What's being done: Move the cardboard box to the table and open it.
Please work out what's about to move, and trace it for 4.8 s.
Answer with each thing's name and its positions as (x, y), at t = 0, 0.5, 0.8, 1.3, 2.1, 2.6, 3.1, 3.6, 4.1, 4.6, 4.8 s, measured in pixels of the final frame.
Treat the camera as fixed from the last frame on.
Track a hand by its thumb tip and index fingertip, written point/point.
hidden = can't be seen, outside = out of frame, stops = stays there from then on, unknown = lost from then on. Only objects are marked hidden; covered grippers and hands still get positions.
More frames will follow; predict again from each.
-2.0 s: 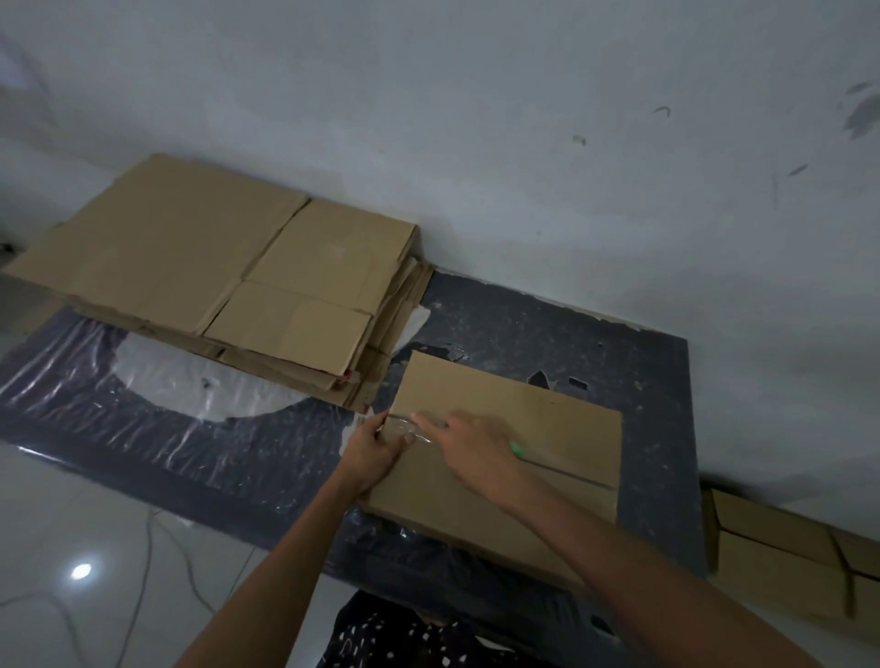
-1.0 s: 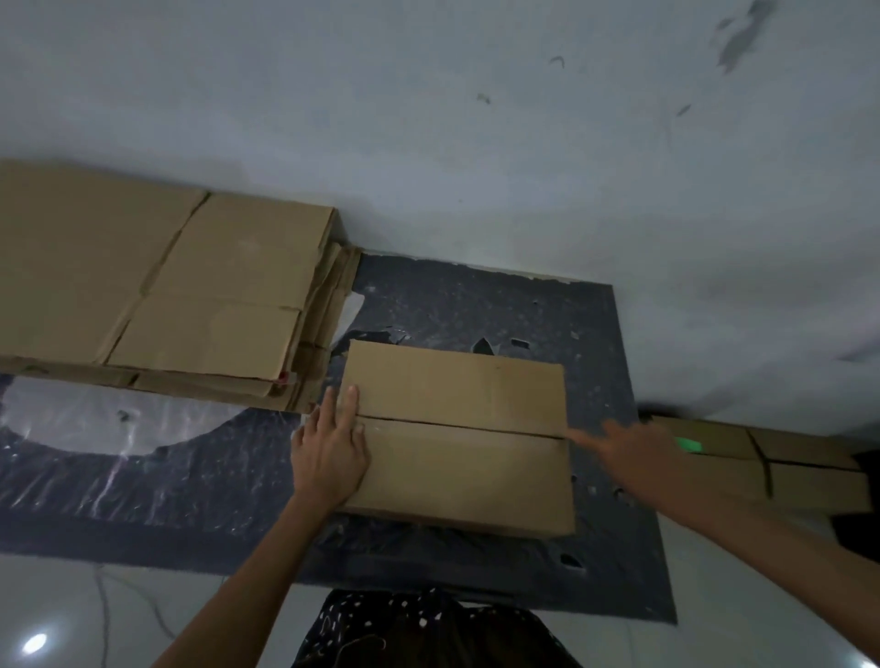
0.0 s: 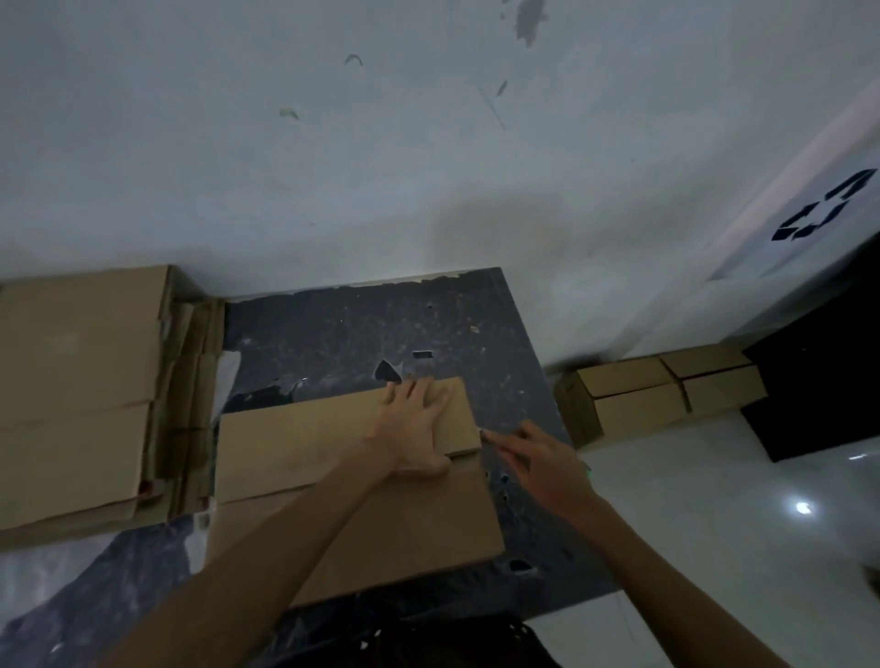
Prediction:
green and clear utility knife: (536, 453) (508, 447) (525, 444) (551, 461) (531, 469) outside outside outside outside outside outside
left hand: (450, 458)/(449, 383) (440, 441)/(435, 440) (447, 477)/(428, 473) (449, 472)/(430, 478) (419, 452)/(424, 444) (278, 477)/(290, 472) (165, 555)/(193, 510) (162, 536)/(190, 492) (176, 512)/(202, 496) (179, 506)/(202, 491) (114, 550)/(158, 522)
right hand: (497, 448)/(485, 434) (500, 435)/(503, 449) (486, 428)/(528, 448) (500, 440)/(539, 470) (539, 432)/(549, 465) (288, 475)/(293, 485) (274, 503)/(233, 412) (262, 500)/(238, 411) (276, 497)/(239, 415) (278, 500)/(241, 421) (259, 484)/(242, 422)

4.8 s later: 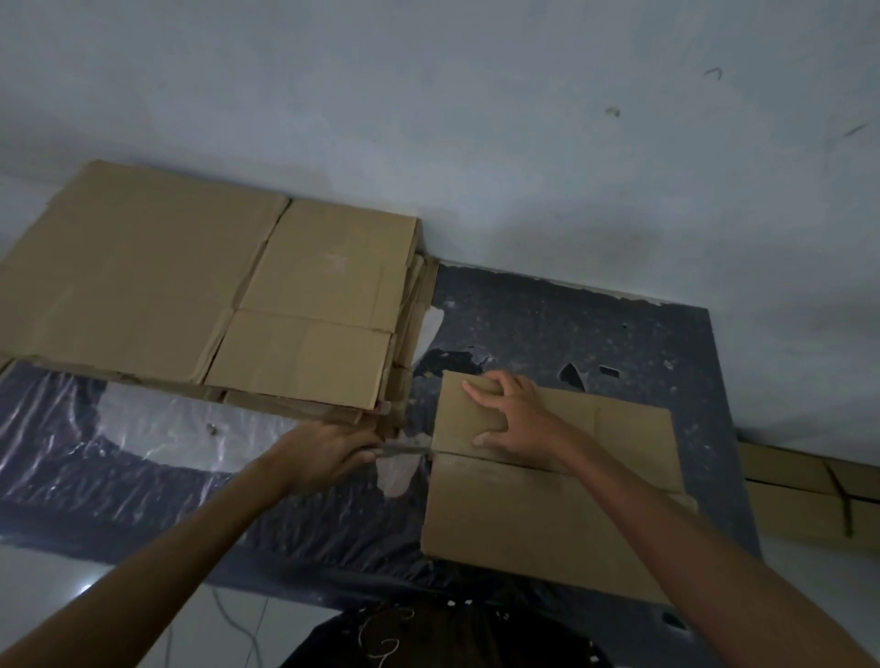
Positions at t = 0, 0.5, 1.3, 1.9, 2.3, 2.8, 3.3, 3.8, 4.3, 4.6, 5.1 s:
cardboard box with yellow printed interior: (554, 477) (556, 481) (559, 473) (566, 484) (562, 488) (553, 471) (598, 458) (585, 411) (603, 424) (649, 423) (647, 448)
green and clear utility knife: (364, 449) (397, 448) (351, 496) (404, 582) outside outside stops
left hand: (374, 450)/(381, 437) (411, 431)/(414, 432) (367, 471)/(374, 476) (434, 386)/(451, 406) (527, 382)/(489, 342) (525, 426)/(448, 385) (500, 403)/(497, 333) (477, 496)/(470, 494) (456, 344)/(470, 344) (563, 366)/(530, 319) (571, 289)/(560, 294)
right hand: (471, 439)/(464, 379) (449, 454)/(466, 459) (437, 481)/(454, 460) (580, 518)/(582, 479) (588, 597)/(680, 503) (583, 500)/(660, 434) (737, 432)/(719, 404) (722, 511)/(725, 472) (781, 397)/(773, 390) (758, 440)/(754, 433) (790, 531)/(770, 468)

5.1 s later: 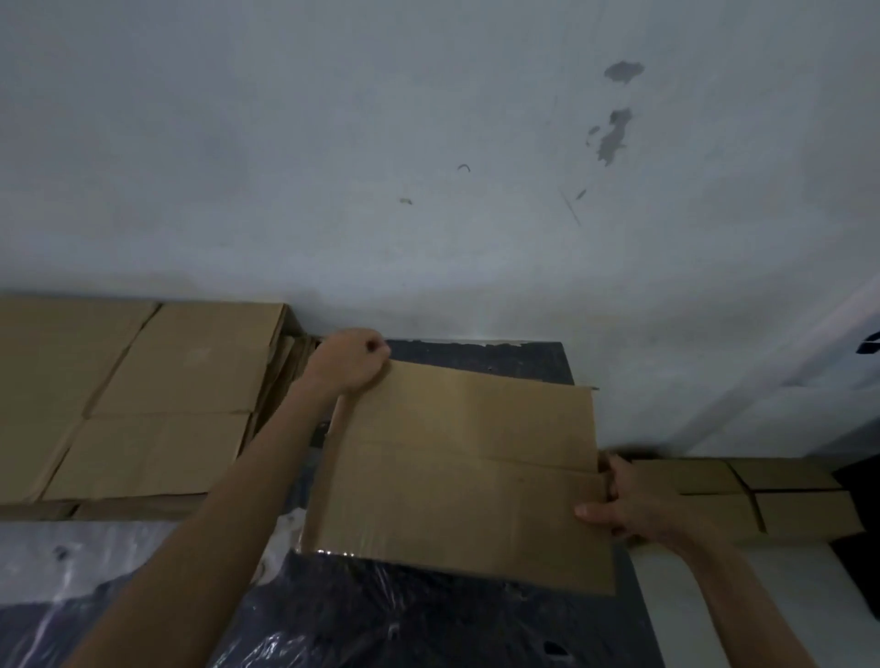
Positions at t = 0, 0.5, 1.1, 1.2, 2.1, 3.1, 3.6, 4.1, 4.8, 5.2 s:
cardboard box with yellow printed interior: (463, 471) (465, 467) (474, 445) (468, 450) (426, 444) (441, 445) (437, 468) (441, 472) (424, 408) (235, 380)
left hand: (383, 343)/(381, 349) (359, 381)/(351, 403) (353, 494)/(372, 523) (360, 510)/(372, 535) (336, 453)/(341, 484) (310, 411)/(325, 406) (323, 489)/(340, 493) (356, 470)/(385, 484) (382, 458)/(376, 442) (130, 447)/(125, 438)
right hand: (562, 517)/(578, 468) (543, 390)/(558, 371) (451, 357)/(440, 337) (428, 388)/(427, 356) (379, 494)/(393, 478) (431, 497)/(434, 464) (474, 526)/(474, 487) (556, 566)/(593, 568) (549, 513)/(571, 519) (361, 419)/(409, 401)

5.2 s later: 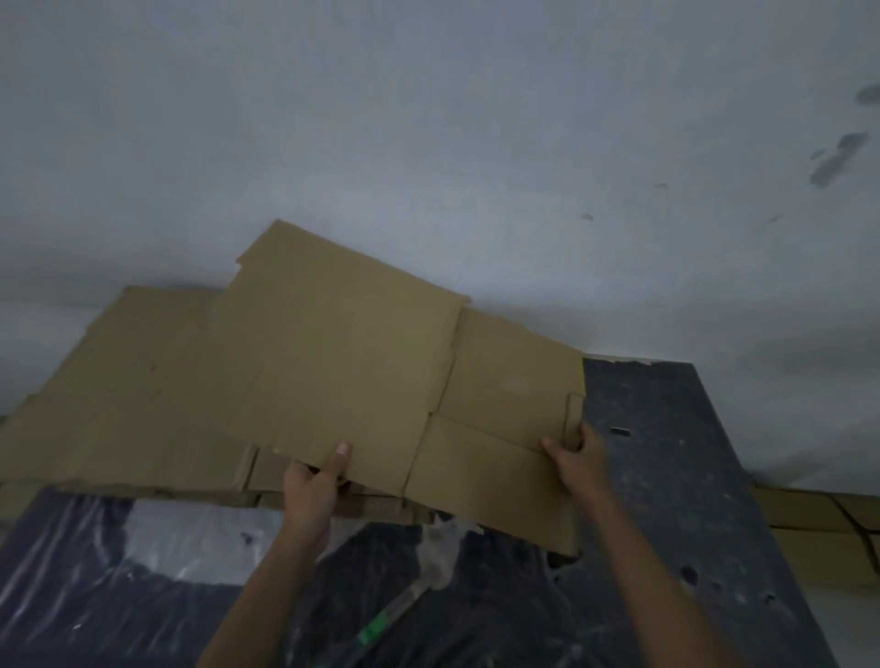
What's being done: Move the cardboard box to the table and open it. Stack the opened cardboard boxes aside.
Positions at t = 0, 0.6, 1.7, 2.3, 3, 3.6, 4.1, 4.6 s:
cardboard box with yellow printed interior: (406, 386) (265, 392) (233, 376) stops
cardboard box marked PICO: hidden (2, 459) (2, 459) (2, 459) (11, 468) outside outside outside
left hand: (342, 449)/(333, 439) (181, 436)/(179, 462) outside outside (11, 552)/(26, 513) outside outside outside
right hand: (543, 436)/(581, 420) (372, 394)/(410, 371) outside (63, 432)/(68, 424) (70, 434)/(87, 411) (45, 439)/(68, 420) outside outside

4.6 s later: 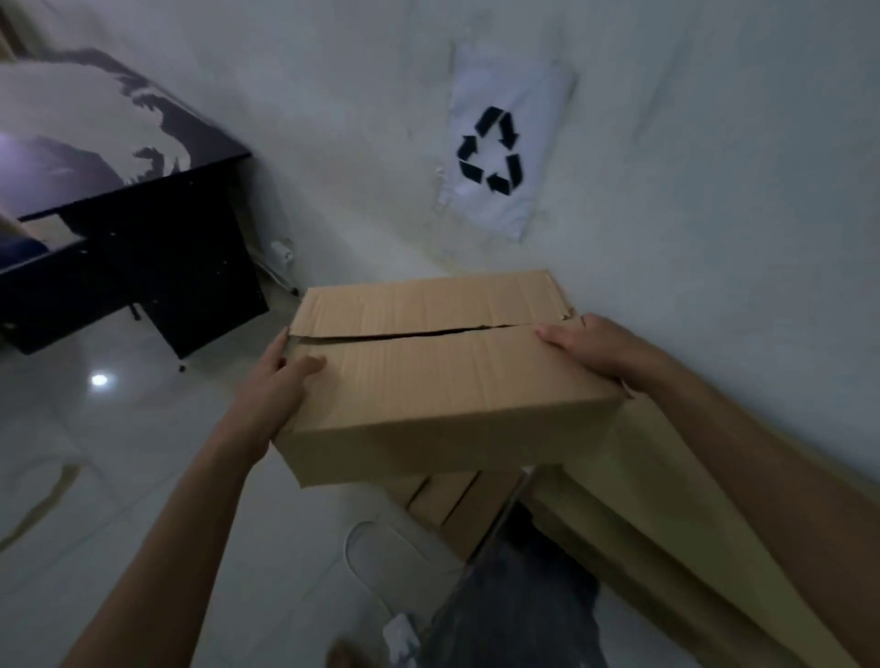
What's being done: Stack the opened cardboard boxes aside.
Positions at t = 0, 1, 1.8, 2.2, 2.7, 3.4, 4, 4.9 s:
cardboard box marked PICO: (443, 372) outside outside outside outside outside outside outside
left hand: (318, 349)/(290, 316) outside outside outside outside outside outside outside
right hand: (529, 319)/(564, 331) outside outside outside outside outside outside outside

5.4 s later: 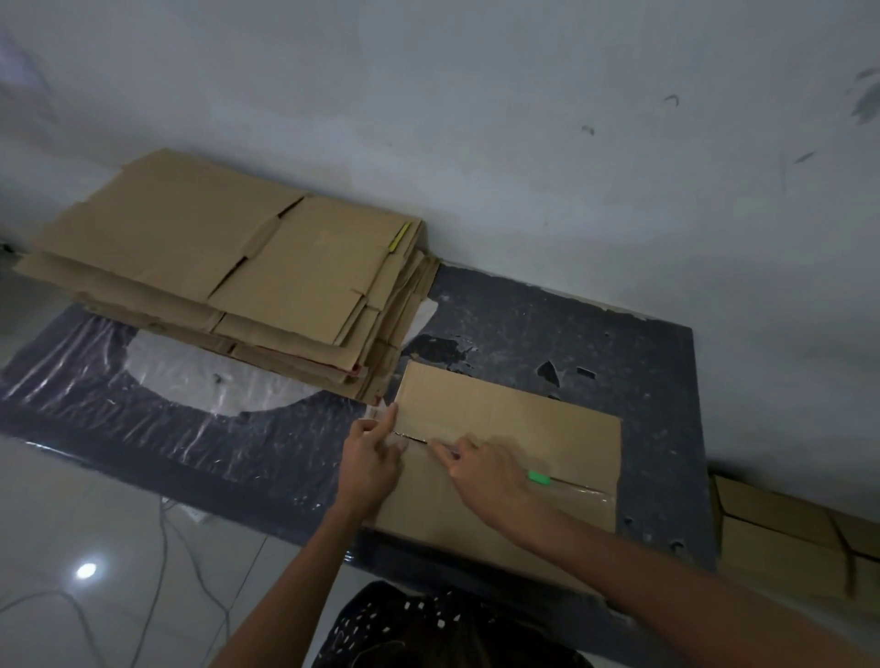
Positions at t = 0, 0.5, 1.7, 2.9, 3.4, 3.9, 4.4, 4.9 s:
cardboard box marked PICO: (498, 471) (499, 472) (488, 473) (483, 481) (483, 480) (482, 486) (481, 481) (482, 477)
green and clear utility knife: (481, 463) (609, 497) (689, 546) (688, 539) (694, 539) (700, 551) (693, 546) (701, 549)
left hand: (402, 438)/(390, 398) (403, 437)/(396, 398) (548, 480)/(587, 415) (560, 487)/(594, 424) (560, 491)/(593, 426) (558, 495)/(596, 430) (558, 490)/(596, 426) (592, 479)/(592, 425)
right hand: (453, 451)/(424, 416) (603, 548)/(565, 500) (630, 518)/(626, 509) (635, 513)/(631, 498) (640, 509)/(630, 496) (643, 520)/(633, 502) (635, 512)/(625, 495) (672, 544)/(655, 521)

